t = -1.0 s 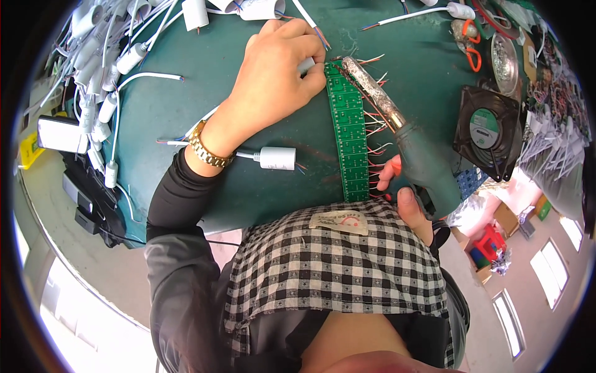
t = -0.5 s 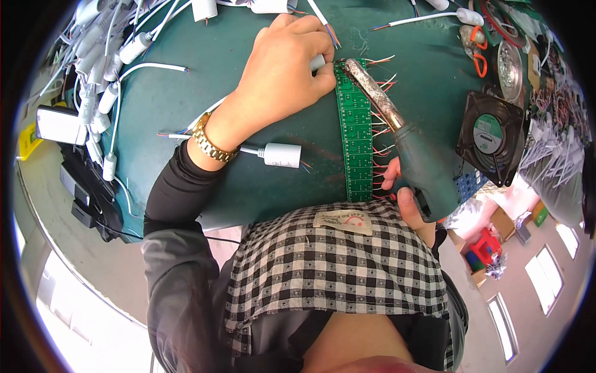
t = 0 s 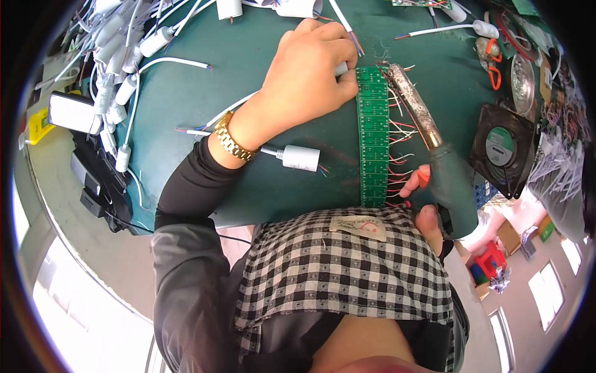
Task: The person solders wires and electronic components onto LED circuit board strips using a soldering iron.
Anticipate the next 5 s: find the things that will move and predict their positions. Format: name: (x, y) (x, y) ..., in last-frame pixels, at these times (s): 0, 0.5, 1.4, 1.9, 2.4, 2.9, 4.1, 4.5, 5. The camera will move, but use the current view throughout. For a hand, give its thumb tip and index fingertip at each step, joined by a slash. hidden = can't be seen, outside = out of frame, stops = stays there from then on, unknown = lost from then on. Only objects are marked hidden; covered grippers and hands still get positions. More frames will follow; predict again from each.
green soldering gun with orange trigger: (444, 162) (442, 169) (456, 187) (445, 143) (460, 148) (469, 150) (425, 160) (435, 170) (431, 166)
white lamp socket with cable: (340, 69) (334, 71) (362, 44) stops
white lamp socket with cable: (301, 159) (301, 159) (305, 154) (299, 104) (334, 93) (339, 82) (352, 83) stops
left hand: (345, 71)/(346, 67) (340, 70)/(340, 67) (296, 158)/(309, 141) (306, 106)/(316, 97) (342, 88)/(347, 80) (348, 79)/(348, 74) (359, 77)/(358, 72) unknown
right hand: (417, 202)/(415, 168) (421, 223)/(415, 172) (435, 231)/(431, 187) (444, 173)/(415, 148) (453, 189)/(428, 155) (465, 202)/(441, 160) (406, 207)/(408, 179) (414, 215)/(414, 177) (408, 209)/(408, 187)

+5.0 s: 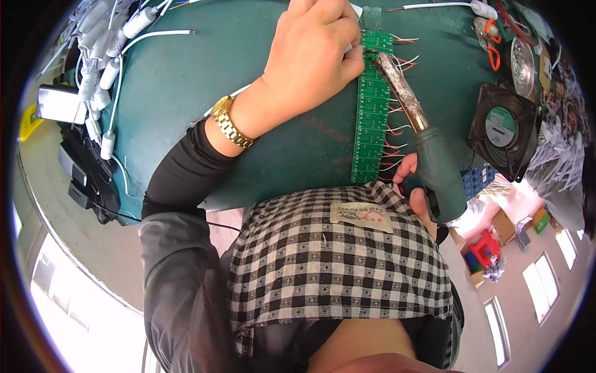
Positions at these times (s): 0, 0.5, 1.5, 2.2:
green soldering gun with orange trigger: (430, 145) (436, 149) (434, 145) (457, 158)
white lamp socket with cable: (347, 49) (347, 50) (344, 50) (330, 49)
right hand: (406, 190)/(406, 166) (410, 189)/(405, 165) (417, 187)/(407, 155) (440, 210)/(432, 155)

